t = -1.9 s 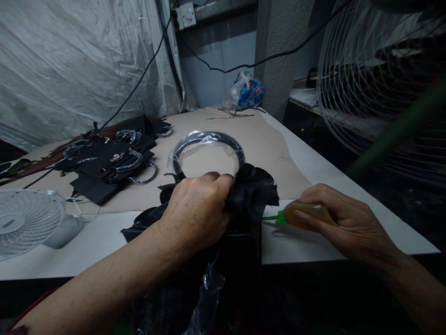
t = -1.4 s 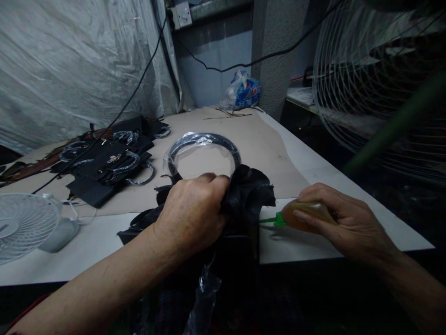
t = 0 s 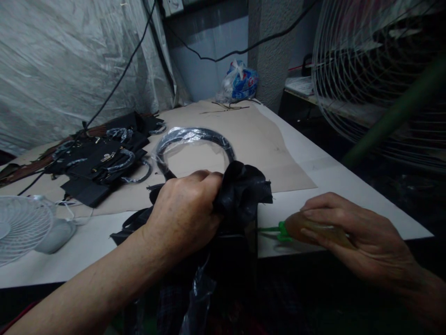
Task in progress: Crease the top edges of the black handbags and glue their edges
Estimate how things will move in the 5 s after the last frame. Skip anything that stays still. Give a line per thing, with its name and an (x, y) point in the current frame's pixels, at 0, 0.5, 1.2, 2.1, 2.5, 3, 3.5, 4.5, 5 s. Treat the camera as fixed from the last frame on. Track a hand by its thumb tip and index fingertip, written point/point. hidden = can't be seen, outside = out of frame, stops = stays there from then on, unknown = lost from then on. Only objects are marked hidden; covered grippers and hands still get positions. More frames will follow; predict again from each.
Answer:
black handbag with plastic-wrapped handles: (220, 237) (221, 238) (219, 251) (221, 257) (222, 258) (223, 258) (222, 257) (217, 269) (213, 272)
glue bottle with green nozzle: (311, 230) (311, 237) (313, 243) (316, 263) (320, 268) (326, 276) (320, 261) (340, 278) (337, 291)
left hand: (211, 199)/(213, 197) (210, 198)/(213, 196) (210, 211)/(212, 207) (206, 223)/(212, 220) (204, 224)/(210, 222) (206, 226)/(209, 226) (207, 225)/(208, 228) (198, 289)/(213, 273) (197, 291)/(206, 290)
right hand: (309, 232)/(301, 222) (310, 234)/(301, 226) (311, 244)/(308, 236) (315, 265)/(308, 254) (315, 268)/(307, 254) (319, 273)/(312, 261) (318, 264)/(315, 249) (334, 275)/(334, 257) (328, 287)/(325, 275)

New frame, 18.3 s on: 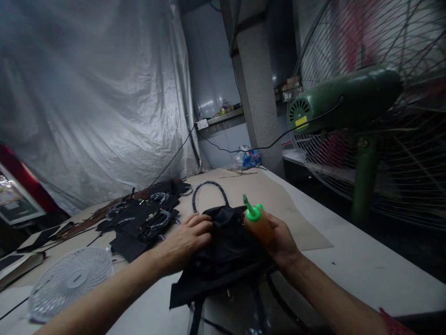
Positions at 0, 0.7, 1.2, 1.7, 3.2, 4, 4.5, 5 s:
black handbag with plastic-wrapped handles: (226, 261) (222, 269) (219, 258) (217, 255) (218, 266) (214, 280) (221, 264) (222, 294)
glue bottle with green nozzle: (259, 226) (247, 219) (238, 214) (244, 217) (264, 243) (260, 220) (250, 215) (258, 220)
left hand: (201, 248)/(210, 246) (244, 256)/(241, 229) (238, 232)/(227, 210) unknown

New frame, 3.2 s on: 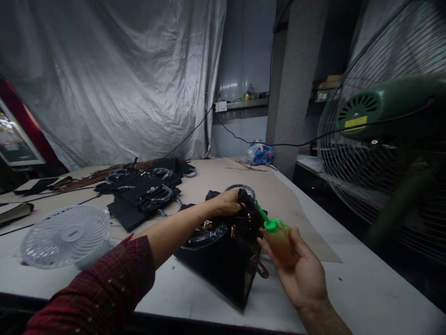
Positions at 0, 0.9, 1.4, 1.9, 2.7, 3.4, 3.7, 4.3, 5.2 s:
black handbag with plastic-wrapped handles: (222, 253) (218, 267) (228, 253) (225, 283) (233, 280) (211, 287) (212, 288) (215, 292) (213, 295)
glue bottle with green nozzle: (279, 243) (281, 219) (270, 212) (277, 218) (263, 226) (330, 271) (312, 264) (301, 257) (301, 253)
left hand: (244, 207)/(247, 206) (254, 234)/(254, 219) (244, 219)/(242, 215) (259, 259)/(254, 220) unknown
right hand: (293, 228)/(281, 225) (292, 210)/(284, 204) (287, 206)/(277, 202) (281, 205)/(272, 206) (279, 220)/(275, 220) (328, 260)/(329, 257) (312, 257)/(311, 253) (301, 255)/(299, 255) (303, 252)/(299, 250)

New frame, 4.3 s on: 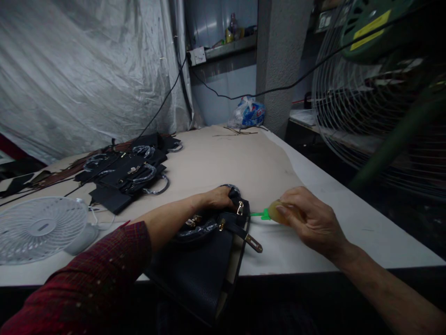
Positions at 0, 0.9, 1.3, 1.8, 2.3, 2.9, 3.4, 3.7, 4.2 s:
glue bottle with green nozzle: (283, 213) (283, 209) (285, 210) (283, 206) (286, 220) (288, 214) (291, 213) (290, 213) (287, 229)
right hand: (283, 211)/(281, 211) (285, 208)/(282, 206) (284, 205)/(280, 203) (284, 205)/(282, 203) (283, 214)/(281, 214) (289, 213)/(285, 208) (285, 210)/(283, 210) (283, 210)/(282, 210) (285, 229)/(282, 224)

